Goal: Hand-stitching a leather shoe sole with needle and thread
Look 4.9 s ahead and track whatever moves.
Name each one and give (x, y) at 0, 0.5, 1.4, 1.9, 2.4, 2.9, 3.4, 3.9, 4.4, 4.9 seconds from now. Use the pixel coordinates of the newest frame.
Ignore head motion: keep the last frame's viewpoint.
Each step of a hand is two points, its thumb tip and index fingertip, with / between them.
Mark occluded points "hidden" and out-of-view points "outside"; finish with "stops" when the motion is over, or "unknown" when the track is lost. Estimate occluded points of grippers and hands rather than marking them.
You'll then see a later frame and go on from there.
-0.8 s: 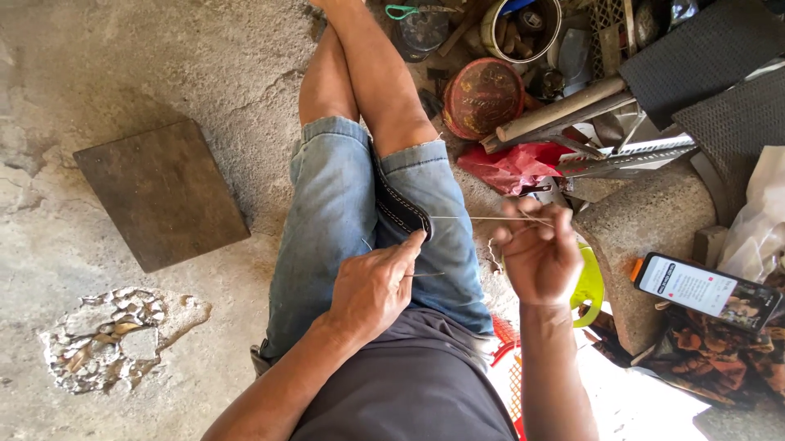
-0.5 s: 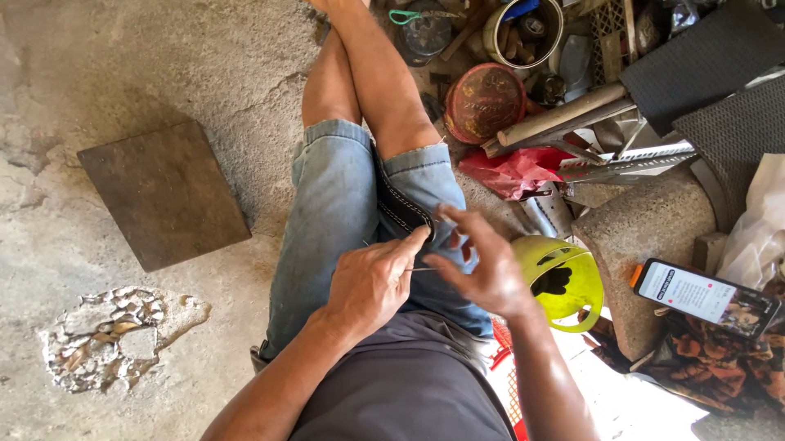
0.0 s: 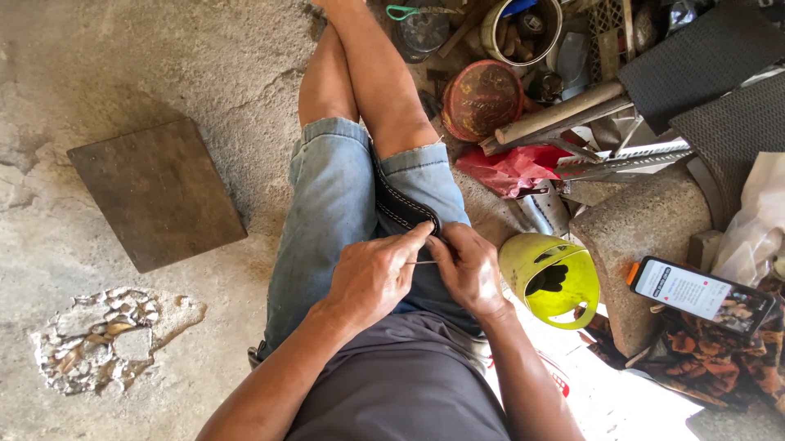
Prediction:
black leather shoe sole with white stitching: (402, 206) (414, 198) (416, 199) (406, 189) (403, 191) (412, 187) (388, 197) (391, 200) (398, 199) (391, 207)
white stitching thread: (459, 211) (445, 206) (455, 210) (438, 206) (441, 214) (444, 223) (428, 189) (404, 191) (380, 193) (355, 195)
thin metal needle: (421, 262) (424, 215) (462, 208) (426, 186) hidden hidden hidden hidden hidden hidden
left hand: (413, 247)/(435, 228) (400, 251)/(418, 216) (424, 238)/(459, 213) (388, 221)/(425, 190) (383, 215)/(425, 193) (399, 208)/(429, 197) (359, 205)/(392, 185) (393, 197)/(388, 201) (397, 198)/(383, 200) (358, 208)/(301, 225)
right hand: (430, 240)/(439, 241) (469, 218)/(465, 233) (461, 222)/(458, 232) (428, 206)/(444, 217) (421, 209)/(436, 218) (428, 210)/(442, 216) (474, 192)/(480, 180) (458, 213)/(440, 210) (418, 207)/(406, 175) (409, 213)/(390, 189)

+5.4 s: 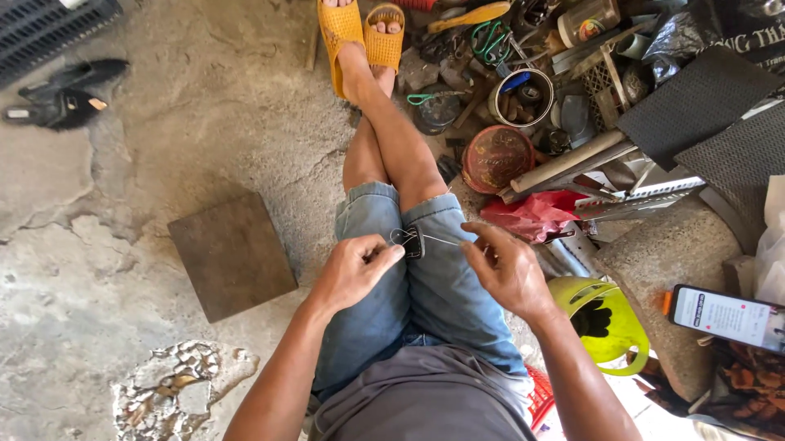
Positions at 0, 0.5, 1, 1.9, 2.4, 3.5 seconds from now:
white stitching thread: (435, 240) (420, 237) (424, 237) (413, 237) (418, 234) (430, 263)
thin metal needle: hidden hidden hidden (315, 274) (404, 267) (427, 265)
left hand: (402, 250)/(390, 268) (418, 258)/(416, 256) (419, 249)/(401, 265) (327, 277)/(329, 276) (411, 254)/(417, 246) (423, 248)/(436, 242)
right hand: (464, 249)/(461, 228) (433, 245)/(444, 257) (437, 243)/(449, 261) (483, 228)/(484, 243) (466, 237)/(468, 223) (435, 258)/(446, 247)

